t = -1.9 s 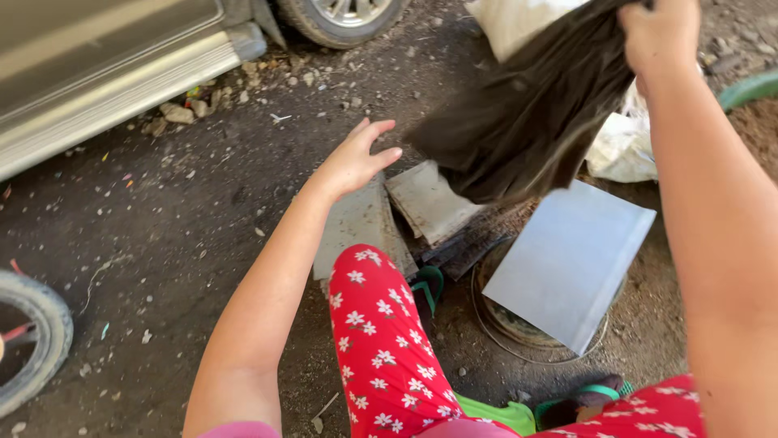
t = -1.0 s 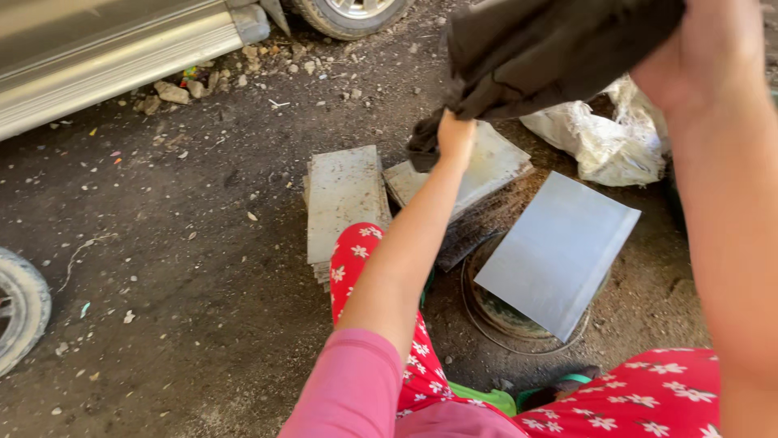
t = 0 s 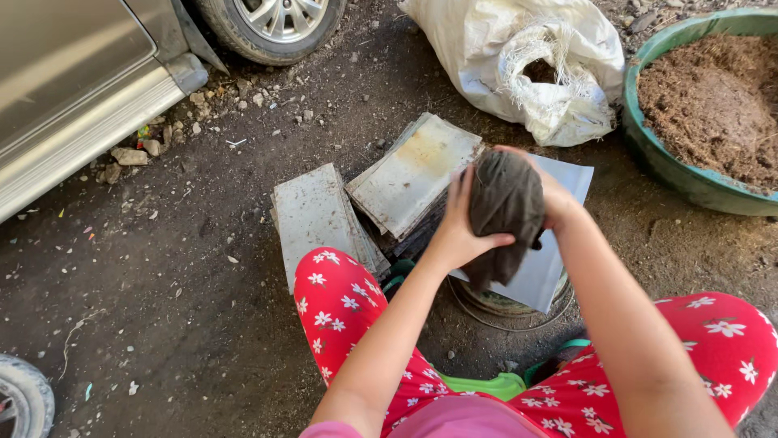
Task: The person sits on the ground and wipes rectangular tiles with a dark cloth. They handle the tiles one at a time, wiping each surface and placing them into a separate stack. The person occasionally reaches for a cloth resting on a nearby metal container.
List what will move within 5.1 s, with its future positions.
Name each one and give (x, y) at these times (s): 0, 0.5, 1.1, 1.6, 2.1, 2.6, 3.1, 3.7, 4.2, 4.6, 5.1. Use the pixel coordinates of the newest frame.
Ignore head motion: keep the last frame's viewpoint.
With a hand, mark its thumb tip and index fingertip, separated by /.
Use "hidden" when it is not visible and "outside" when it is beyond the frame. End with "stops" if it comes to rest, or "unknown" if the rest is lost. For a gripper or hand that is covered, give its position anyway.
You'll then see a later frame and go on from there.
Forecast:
dark cloth: (503, 207) (569, 226) (657, 224) (494, 231) (520, 210) (467, 213) (685, 237) (608, 193) (487, 168) (611, 193) (486, 278)
plain gray rectangular tile: (543, 237) (543, 237) (514, 243) (521, 277) (513, 269) (524, 252) (503, 249) (492, 223) (511, 217) (471, 188) (470, 173)
left hand: (499, 233)/(459, 173) (496, 207)/(498, 200) (528, 182)/(512, 173) (430, 257)/(423, 267) (434, 264)/(439, 274) (438, 261)/(443, 268) (430, 258)/(434, 268) (422, 238)/(420, 231) (434, 239)/(432, 233) (394, 233)/(393, 227) (395, 237)/(398, 237)
right hand: (507, 166)/(502, 145) (569, 242)/(582, 223) (657, 247)/(674, 242) (500, 237)/(514, 215) (522, 239)/(514, 213) (480, 241)/(464, 227) (636, 224)/(638, 202) (599, 221)/(605, 185) (518, 211)/(495, 189) (615, 215)/(649, 189) (496, 275)/(499, 248)

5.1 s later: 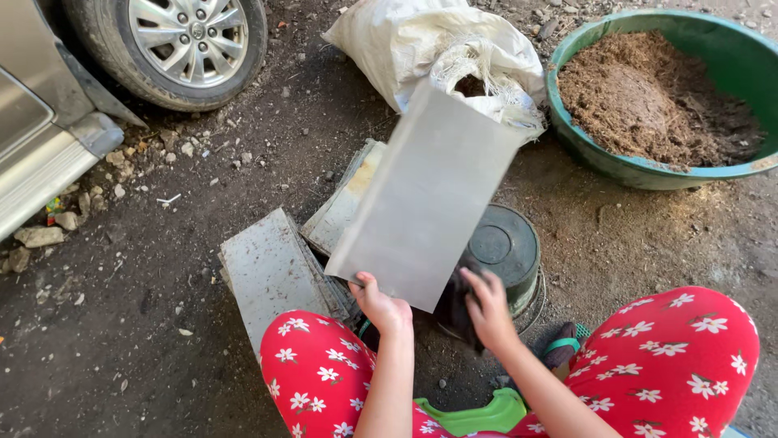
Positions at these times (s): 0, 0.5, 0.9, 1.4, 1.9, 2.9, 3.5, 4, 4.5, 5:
dark cloth: (463, 302) (512, 286) (512, 286) (512, 286) (512, 286) (479, 267) (471, 267) (556, 195) (473, 249) (414, 245)
plain gray rectangular tile: (425, 197) (520, 211) outside outside hidden hidden hidden hidden hidden hidden
yellow-stained gray rectangular tile: (346, 201) (346, 201) (346, 201) (346, 201) (346, 201) (367, 204) (359, 192) (451, 238) (466, 258) (472, 255)
left hand: (362, 274)/(365, 273) (415, 265)/(429, 250) (377, 265)/(375, 252) (342, 276)/(335, 270) (341, 248)/(345, 246) (349, 247)/(349, 255) (351, 224)/(343, 222) (420, 297)/(415, 292) (430, 334)/(425, 327) (423, 307)/(419, 300)
right hand: (471, 293)/(469, 266) (553, 250)/(551, 243) outside outside (608, 298)/(632, 275) (454, 283)/(453, 253) (461, 273)/(456, 241) (560, 194)/(572, 162) (481, 273)/(463, 262) (430, 272)/(420, 267)

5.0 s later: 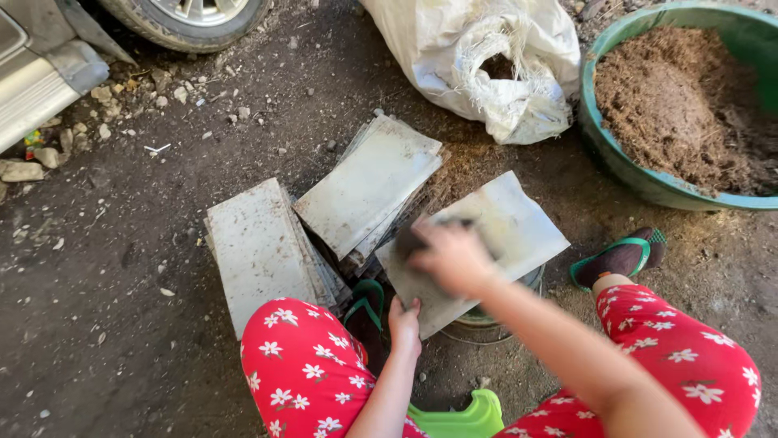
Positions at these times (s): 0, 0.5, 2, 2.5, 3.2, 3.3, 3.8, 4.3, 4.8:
dark cloth: (419, 241) (547, 138) (589, 193) (617, 202) (590, 197) (572, 198) (493, 243) (454, 272) (600, 225)
yellow-stained gray rectangular tile: (477, 251) (471, 263) (464, 257) (454, 265) (465, 233) (463, 237) (475, 266) (475, 268) (458, 260)
left hand: (417, 298)/(414, 290) (421, 310)/(415, 299) (455, 358)/(441, 346) (496, 230)/(533, 187) (415, 225)/(385, 219) (411, 243)/(391, 244) (407, 285)/(395, 289) (399, 284)/(385, 291) (386, 273)/(375, 284)
right hand: (432, 269)/(422, 262) (544, 163)/(528, 146) (603, 198)/(598, 164) (637, 206)/(646, 170) (600, 206)/(599, 174) (579, 211)/(572, 183) (461, 254)/(452, 248) (436, 299)/(424, 290) (581, 230)/(570, 209)

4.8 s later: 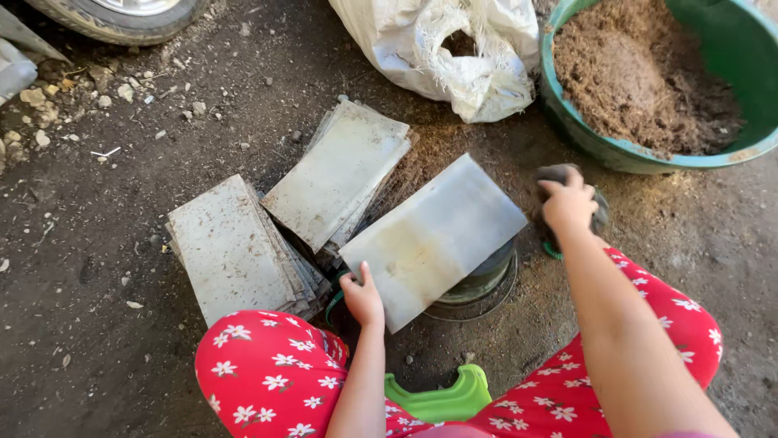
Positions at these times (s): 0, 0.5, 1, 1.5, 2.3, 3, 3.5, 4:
dark cloth: (566, 195) (531, 250) (514, 279) (527, 273) (576, 275) (564, 274) (566, 278) (564, 280)
yellow-stained gray rectangular tile: (434, 241) (437, 241) (446, 219) (466, 231) (516, 235) (507, 241) stops
left hand: (363, 261)/(354, 273) (358, 269)/(350, 275) (381, 255)/(370, 261) (402, 275)/(385, 276) (382, 280)/(389, 280) (372, 267)/(377, 265) (369, 261)/(375, 260) (374, 274)/(375, 276)
right hand: (550, 200)/(537, 181) (508, 221)/(497, 215) (508, 253)/(491, 231) (511, 222)/(508, 227) (553, 228)/(561, 230) (541, 227)/(544, 230) (540, 229)/(547, 237) (543, 231)/(543, 237)

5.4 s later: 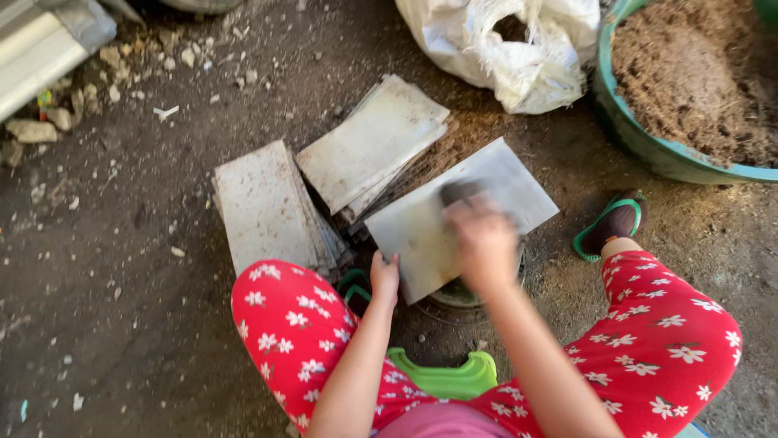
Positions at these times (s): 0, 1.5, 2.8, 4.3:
dark cloth: (462, 197) (446, 121) (590, 159) (479, 195)
yellow-stained gray rectangular tile: (459, 219) (490, 196) (484, 249) (474, 244)
left hand: (396, 250)/(390, 243) (399, 206)/(395, 193) (398, 247)/(399, 233) (385, 251)/(392, 251)
right hand: (465, 239)/(457, 225) (467, 167)/(438, 144) (610, 177)/(595, 153) (460, 213)/(457, 205)

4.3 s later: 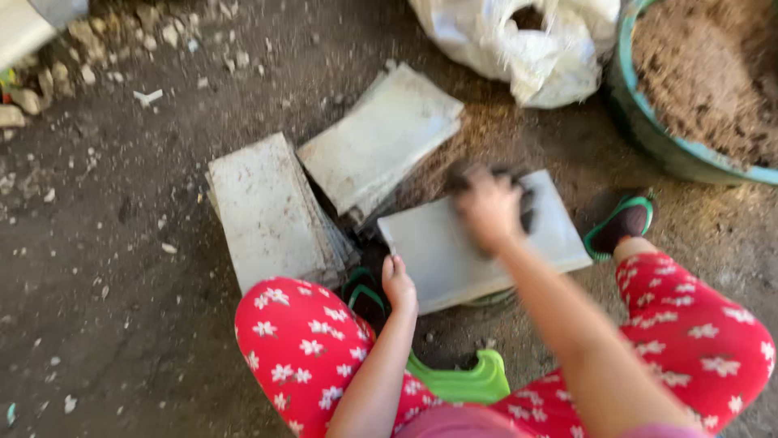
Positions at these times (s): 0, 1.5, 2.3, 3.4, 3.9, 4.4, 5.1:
dark cloth: (492, 195) (606, 209) (516, 201) (501, 219) (527, 194) (536, 210) (500, 241)
yellow-stained gray rectangular tile: (484, 243) (459, 226) (466, 247) (450, 241) (438, 229) (401, 199) outside
left hand: (392, 249)/(398, 249) (503, 166)/(497, 127) (389, 236)/(382, 247) (372, 251)/(371, 262) (367, 244)/(368, 255) (328, 237)/(334, 238) (407, 224)/(409, 215)
right hand: (473, 213)/(469, 204) (618, 215)/(614, 182) (507, 228)/(487, 207) (497, 258)/(480, 247) (527, 228)/(503, 215) (533, 229)/(531, 201) outside

